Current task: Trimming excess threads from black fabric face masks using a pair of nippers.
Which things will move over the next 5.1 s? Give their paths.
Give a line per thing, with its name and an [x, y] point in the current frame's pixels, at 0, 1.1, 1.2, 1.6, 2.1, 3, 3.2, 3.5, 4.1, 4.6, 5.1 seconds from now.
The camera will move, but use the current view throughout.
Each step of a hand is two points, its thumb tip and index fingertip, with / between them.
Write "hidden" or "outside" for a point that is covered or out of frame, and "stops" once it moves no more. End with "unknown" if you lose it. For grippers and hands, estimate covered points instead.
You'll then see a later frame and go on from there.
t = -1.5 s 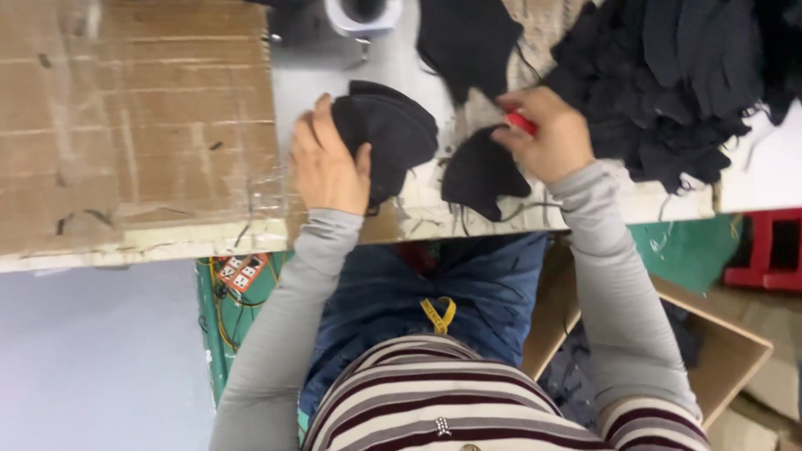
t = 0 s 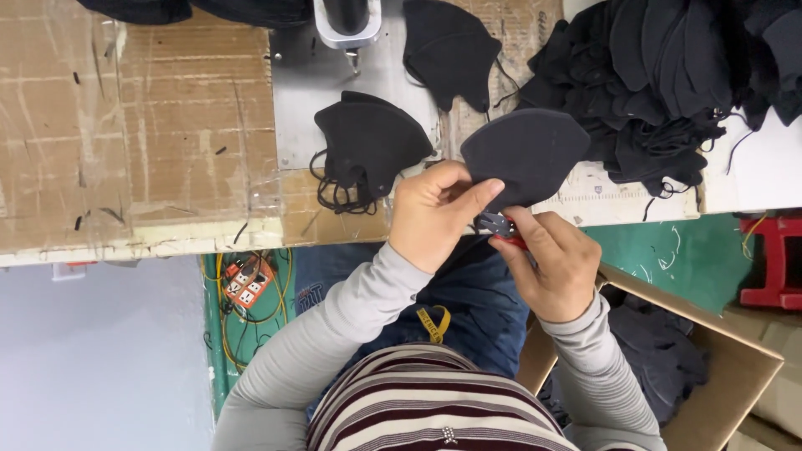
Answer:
red-handled nippers: [504, 231] [520, 63] [514, 58] [549, 62] [537, 195] [509, 220] [504, 221] [503, 224] [556, 168] [510, 39] [584, 167]
black face mask: [524, 153] [377, 118] [377, 118] [377, 118] [377, 118] [377, 118] [377, 118] [377, 118] hidden hidden hidden
black face mask: [450, 51] [450, 51] [457, 51] [484, 60] [473, 122] [455, 142] [454, 141] [452, 138] [390, 152] [357, 120] [357, 120]
black face mask: hidden hidden hidden [445, 25] [445, 25] [445, 25] [445, 25] [445, 25] [445, 25] [453, 30] [499, 93]
left hand: [496, 188]/[474, 203] [354, 158]/[327, 134] [374, 152]/[359, 130] [403, 151]/[369, 108] [466, 149]/[466, 125] [447, 166]/[458, 147] [445, 167]/[454, 146] [445, 166]/[455, 148] [398, 178]/[374, 159] [370, 155]/[327, 103] [468, 130]/[466, 124]
right hand: [494, 241]/[510, 209] [503, 74]/[521, 54] [498, 70]/[519, 44] [520, 82]/[533, 74] [532, 208]/[535, 174] [502, 233]/[509, 197] [498, 235]/[505, 196] [497, 238]/[503, 199] [527, 175]/[536, 157] [490, 54]/[513, 45] [580, 156]/[572, 130]

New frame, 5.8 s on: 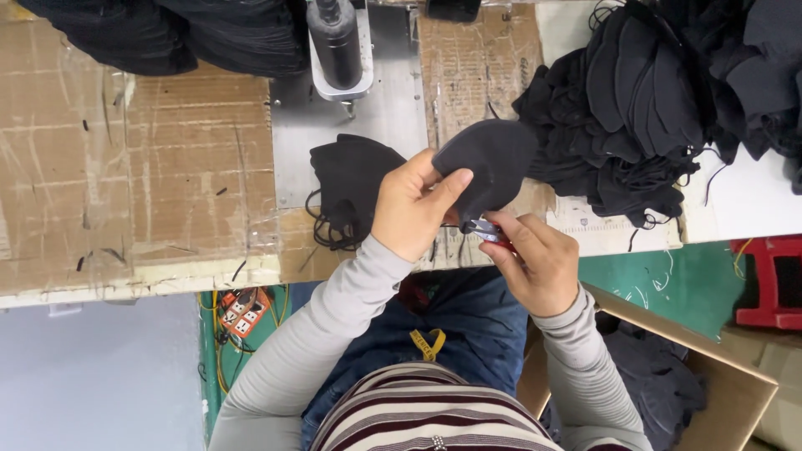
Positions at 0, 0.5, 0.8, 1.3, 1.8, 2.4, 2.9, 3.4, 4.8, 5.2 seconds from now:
red-handled nippers: [490, 232] [490, 232] [487, 240] [505, 251] [535, 166] [584, 246] [639, 264] [624, 261] [543, 218] [509, 225]
black face mask: [486, 164] [495, 163] [495, 168] [405, 175] [389, 175] [389, 175] [389, 175] [389, 175] [389, 175] hidden
bunch of black face masks: hidden hidden hidden hidden [560, 122] [499, 184] [498, 197] [491, 173] stops
black face mask: hidden hidden hidden hidden hidden hidden hidden [497, 190] [482, 173] [374, 180]
left hand: [465, 173]/[469, 167] [468, 180]/[468, 180] [467, 182]/[467, 182] [379, 188]/[370, 176] [395, 200]/[392, 180] [474, 184]/[469, 163] [490, 176]/[501, 137] [482, 172]/[487, 152] [471, 141]/[476, 134] [360, 152]/[358, 138]
right hand: [482, 245]/[490, 213] [480, 244]/[492, 213] [481, 250]/[491, 219] [494, 253]/[501, 230] [546, 170]/[555, 141] [560, 231]/[547, 221] [614, 252]/[606, 245] [599, 251]/[595, 245] [527, 229]/[528, 211] [485, 217]/[487, 205]

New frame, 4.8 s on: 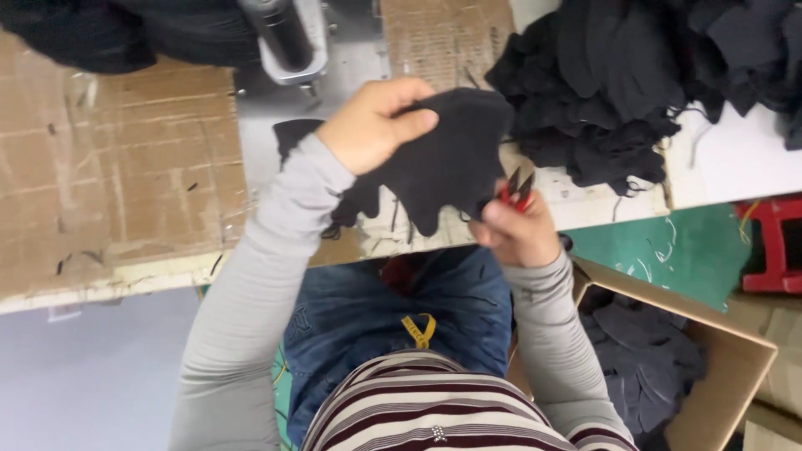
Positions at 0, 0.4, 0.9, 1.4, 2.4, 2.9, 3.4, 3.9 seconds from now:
red-handled nippers: [515, 194] [486, 204] [508, 135] [528, 152] [536, 217] [554, 223] [561, 227] [527, 233]
black face mask: [449, 153] [345, 169] [333, 165] stops
black face mask: hidden [453, 146] [465, 149] [475, 147] [503, 211] [503, 211] [491, 219] [507, 208]
left hand: [432, 120]/[437, 112] [328, 142]/[325, 128] [416, 149]/[410, 123] [444, 134]/[435, 125] [496, 214]/[500, 200] [488, 202]/[491, 190] [465, 208]/[468, 198] [499, 214]/[503, 193]
right hand: [499, 207]/[500, 188] [461, 198]/[462, 186] [488, 152]/[511, 108] [502, 155]/[516, 143] [502, 218]/[496, 201] [513, 225]/[514, 225] [526, 223]/[523, 224] [500, 225]/[505, 218]

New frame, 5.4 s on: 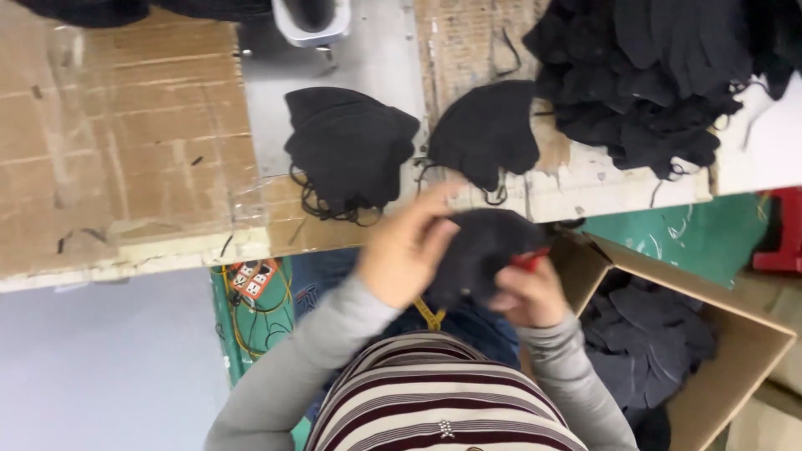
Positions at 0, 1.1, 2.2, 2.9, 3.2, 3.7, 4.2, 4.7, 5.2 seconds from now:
red-handled nippers: [530, 259] [659, 154] [622, 133] [579, 191] [596, 205] [540, 98] [611, 95] [573, 83] [637, 107]
black face mask: [482, 252] [582, 133] [548, 122] [476, 105] [438, 125] [182, 147] stops
black face mask: hidden hidden hidden hidden hidden [501, 134] [490, 143] [380, 160] [402, 160]
black face mask: hidden hidden hidden hidden hidden hidden hidden [501, 121] [533, 159]
left hand: [449, 224]/[448, 190] [532, 139]/[517, 37] [479, 123]/[443, 52] [447, 91]/[445, 93] [396, 118]/[393, 114] [172, 139]/[132, 111] [463, 141]/[459, 54] [355, 161]/[341, 103] [402, 157]/[368, 86]
right hand: [507, 272]/[497, 247] [611, 147]/[630, 138] [567, 139]/[585, 137] [552, 207]/[544, 196] [573, 204]/[565, 192] [528, 115]/[545, 82] [562, 117]/[568, 102] [554, 94]/[568, 76] [585, 122]/[601, 109]

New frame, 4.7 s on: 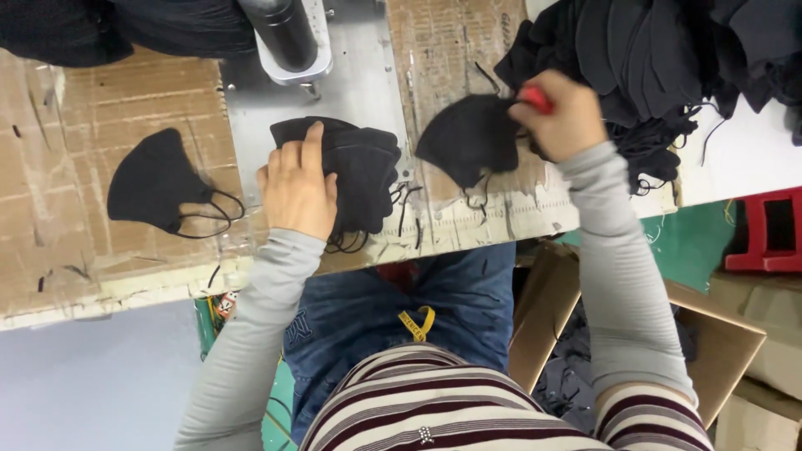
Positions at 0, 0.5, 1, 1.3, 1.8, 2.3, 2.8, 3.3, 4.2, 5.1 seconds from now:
red-handled nippers: [534, 98] [591, 119] [489, 90] [493, 102] [478, 121] [495, 107] [498, 94] [565, 124] [700, 313] [536, 139]
black face mask: [357, 177] [378, 176] hidden hidden hidden hidden hidden hidden hidden hidden
black face mask: [470, 135] [500, 170] [359, 177] [341, 168] stops
black face mask: hidden [455, 128] [455, 128] [455, 128] [455, 128] [455, 128] [456, 122] [476, 153] [648, 282] hidden
black face mask: hidden hidden hidden hidden hidden hidden hidden [433, 125] [433, 125] [473, 148]
left hand: [332, 179]/[316, 123] [378, 173]/[342, 107] [331, 163]/[297, 111] [331, 158]/[294, 105] [328, 156]/[284, 104] [222, 170]/[169, 146] [200, 192]/[156, 173] [399, 158]/[393, 125] [464, 307]/[465, 309] [436, 198]/[387, 118]
right hand: [517, 109]/[529, 92] [546, 134]/[559, 122] [483, 111]/[491, 83] [485, 113]/[496, 88] [492, 118]/[490, 105] [485, 116]/[497, 100] [491, 110]/[507, 97] [532, 143]/[544, 140] [676, 316]/[687, 322] [506, 149]/[523, 136]

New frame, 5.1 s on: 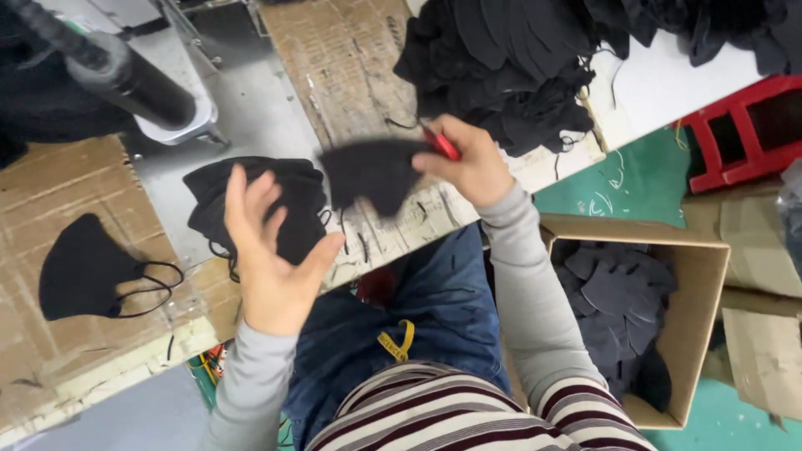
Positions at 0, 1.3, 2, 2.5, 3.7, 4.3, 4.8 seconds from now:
red-handled nippers: [441, 143] [549, 53] [514, 204] [435, 117] [434, 183] [447, 219] [329, 351]
black face mask: [375, 172] [228, 217] stops
bunch of black face masks: hidden [483, 27] [401, 123] [368, 120] stops
black face mask: hidden hidden hidden [388, 131] [342, 128] [327, 147] [188, 248]
left hand: [337, 236]/[258, 176] [351, 171]/[322, 131] [371, 123]/[368, 94] [348, 126]/[326, 84] [318, 158]/[320, 192] [275, 170]/[281, 158] [177, 217]/[191, 213]
right hand: [416, 160]/[429, 143] [517, 46]/[529, 47] [478, 207]/[476, 206] [420, 132]/[433, 91] [415, 203]/[409, 200] [420, 235]/[407, 232] [318, 344]/[284, 323]

